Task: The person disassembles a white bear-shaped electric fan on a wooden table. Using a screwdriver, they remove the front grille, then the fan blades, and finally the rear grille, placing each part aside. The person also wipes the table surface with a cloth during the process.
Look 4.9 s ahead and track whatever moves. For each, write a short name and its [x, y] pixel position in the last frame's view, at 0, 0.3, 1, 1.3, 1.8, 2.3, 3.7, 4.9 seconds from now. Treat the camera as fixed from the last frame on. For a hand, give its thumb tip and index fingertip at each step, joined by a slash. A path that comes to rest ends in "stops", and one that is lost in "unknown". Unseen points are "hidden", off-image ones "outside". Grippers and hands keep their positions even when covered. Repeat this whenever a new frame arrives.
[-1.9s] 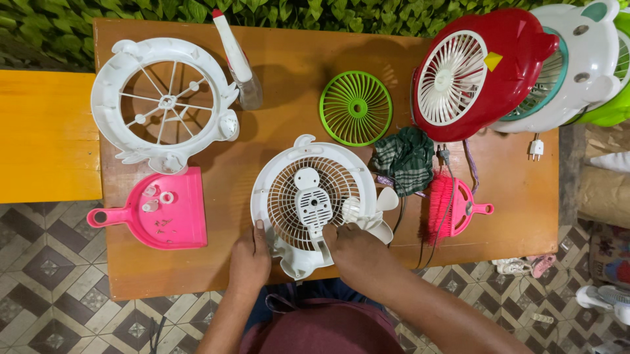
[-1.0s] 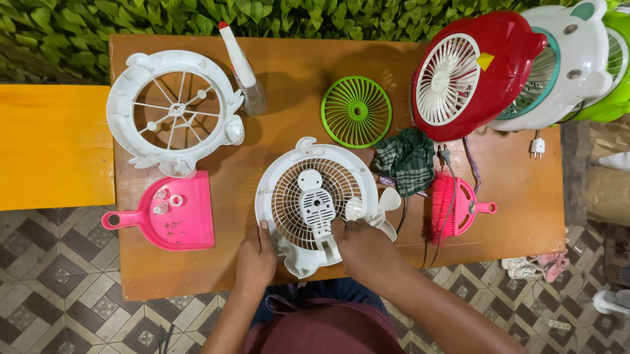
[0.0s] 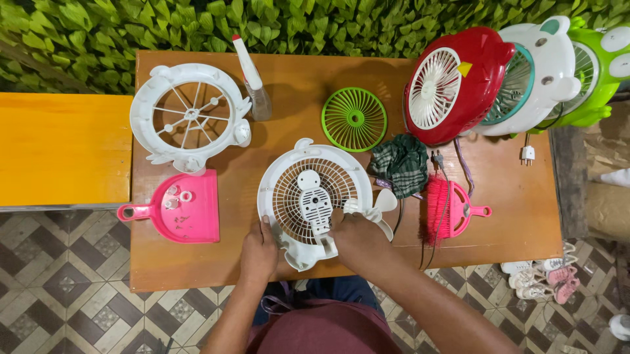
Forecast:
right hand: [332, 238]/[340, 226] [329, 236]/[345, 228] [339, 248]/[331, 230] [322, 231]/[340, 232] [334, 235]/[341, 228] [324, 239]/[340, 233] [340, 243]/[340, 230] [348, 246]/[340, 229]

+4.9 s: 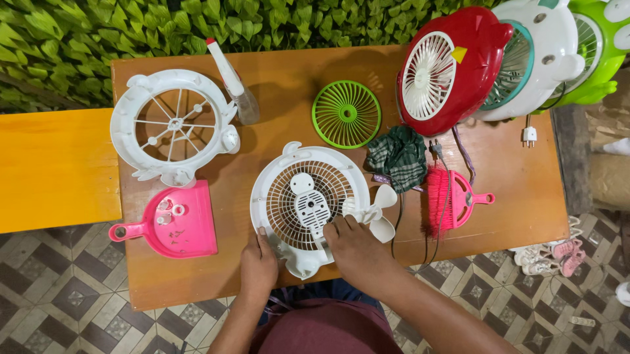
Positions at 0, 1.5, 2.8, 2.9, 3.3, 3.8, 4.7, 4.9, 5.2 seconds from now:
white fan body with rear grille: [309, 206] [308, 207] [310, 217] [310, 217] [313, 220] [305, 213] stops
yellow and black screwdriver: hidden hidden [344, 248] [344, 250] [336, 254] [323, 247] [321, 242] [321, 241] [318, 238]
left hand: [261, 230]/[270, 238] [317, 247]/[319, 228] [277, 250]/[270, 224] [277, 250]/[270, 224] [278, 252]/[271, 225] [275, 247]/[266, 217] [314, 249]/[315, 236] stops
right hand: [342, 253]/[333, 236] [328, 246]/[324, 232] [340, 252]/[339, 239] [340, 253]/[340, 241] [332, 259]/[331, 243] [321, 258]/[334, 246] [322, 254]/[314, 234] [322, 253]/[327, 236] [311, 250]/[319, 230]

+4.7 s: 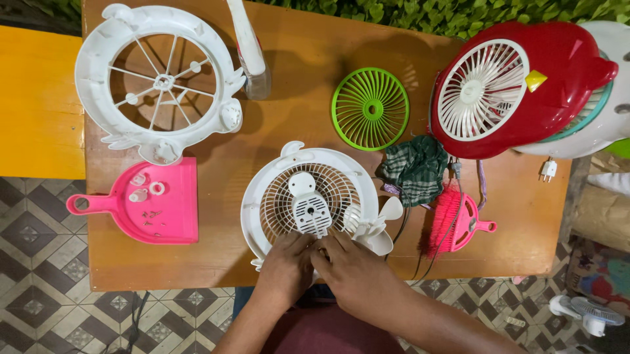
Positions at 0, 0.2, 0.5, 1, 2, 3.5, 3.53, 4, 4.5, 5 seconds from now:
white fan body with rear grille: [309, 210] [312, 210] [311, 213] [312, 214] [316, 210] [318, 212] [318, 211] [325, 220] stops
yellow and black screwdriver: [324, 256] [324, 255] [324, 255] [334, 261] [332, 258] [442, 204] [429, 209] [405, 232] [417, 221] [397, 245]
left hand: [313, 258]/[318, 245] [312, 262]/[320, 244] [311, 262]/[317, 247] [314, 263]/[319, 246] [319, 259]/[322, 246] [278, 239]/[254, 224] [278, 241]/[256, 226] [282, 252]/[261, 240] stops
right hand: [326, 275]/[320, 250] [323, 270]/[331, 249] [313, 269]/[327, 245] [318, 262]/[327, 249] [336, 265]/[327, 245] [429, 200]/[425, 216] [419, 206]/[417, 216] [388, 229]/[400, 223] [405, 220]/[407, 217] [398, 249]/[398, 238]

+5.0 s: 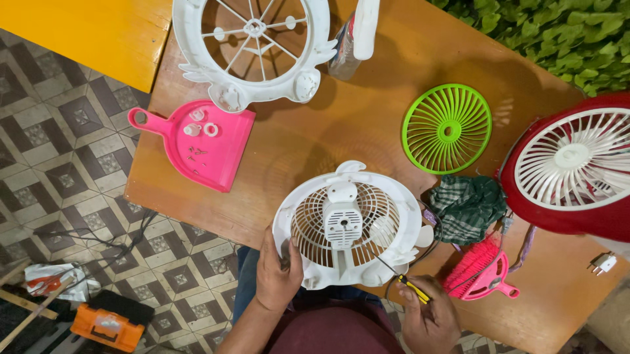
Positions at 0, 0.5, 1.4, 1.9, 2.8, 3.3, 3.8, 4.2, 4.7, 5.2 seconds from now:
white fan body with rear grille: [345, 227] [341, 223] [342, 221] [337, 216] [338, 211] [333, 212] stops
yellow and black screwdriver: [409, 285] [400, 284] [367, 281] [359, 275] [347, 265] [346, 268] stops
left hand: [293, 240]/[273, 221] [290, 239]/[269, 219] [291, 239]/[268, 221] [290, 234]/[263, 216] [338, 275]/[347, 246] [331, 266]/[339, 247] [332, 265]/[341, 243] [335, 262]/[340, 246] [333, 266]/[340, 247] [332, 267]/[341, 247]
right hand: [409, 289]/[414, 278] [399, 286]/[402, 276] [361, 280]/[367, 270] [364, 285]/[361, 266] [348, 285]/[354, 274] [346, 289]/[346, 256] [349, 289]/[339, 260] [350, 286]/[342, 256] [342, 285]/[349, 257] [334, 273]/[350, 257]

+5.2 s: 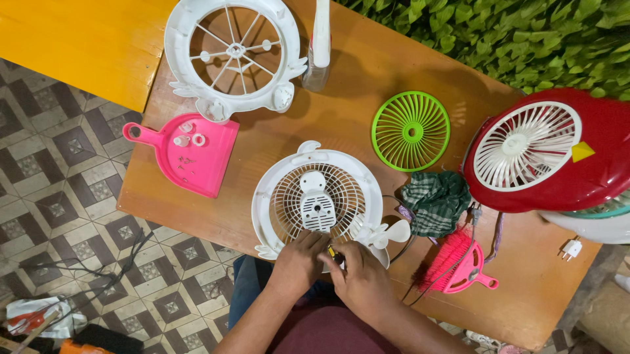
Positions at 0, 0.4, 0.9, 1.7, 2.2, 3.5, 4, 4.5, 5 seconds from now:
white fan body with rear grille: [317, 207] [317, 207] [315, 208] [312, 211] [319, 219] [301, 227] [299, 224] [299, 223] [302, 220]
yellow and black screwdriver: [334, 254] [335, 251] [331, 257] [330, 261] [344, 263] [323, 249] [300, 227] [289, 232] [287, 228]
left hand: [321, 257]/[328, 237] [323, 256]/[329, 240] [317, 259]/[327, 241] [308, 260]/[322, 246] [304, 231]/[322, 206] [247, 231]/[239, 211] [251, 227]/[267, 196] [254, 226]/[264, 196] [259, 227]/[267, 195]
right hand: [322, 257]/[335, 241] [322, 254]/[335, 237] [322, 260]/[336, 248] [318, 260]/[336, 246] [335, 261]/[342, 250] [315, 246]/[322, 241] [292, 226]/[300, 222] [285, 230]/[289, 223] [286, 238]/[286, 224]

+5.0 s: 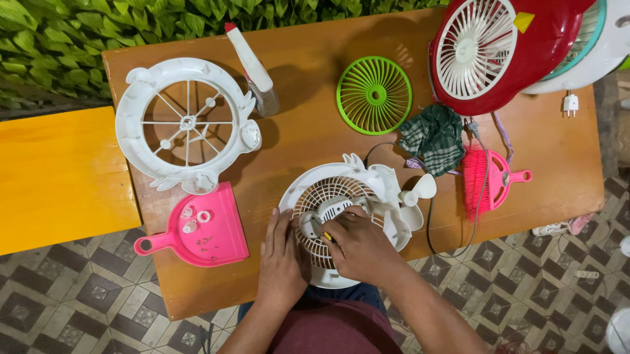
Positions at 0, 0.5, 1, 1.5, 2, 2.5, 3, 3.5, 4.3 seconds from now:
left hand: [302, 250]/[292, 220] [300, 231]/[306, 218] [303, 227]/[307, 220] [303, 224]/[305, 219] [301, 222]/[304, 218] [303, 225]/[304, 221] [299, 224]/[303, 221] [307, 224]/[305, 223] [306, 226]/[304, 216]
right hand: [331, 245]/[324, 233] [317, 235]/[317, 224] [320, 235]/[325, 221] [318, 241]/[316, 223] [323, 238]/[314, 220] [315, 238]/[315, 227] [317, 244]/[317, 228] [323, 243]/[317, 228] [328, 243]/[316, 225]

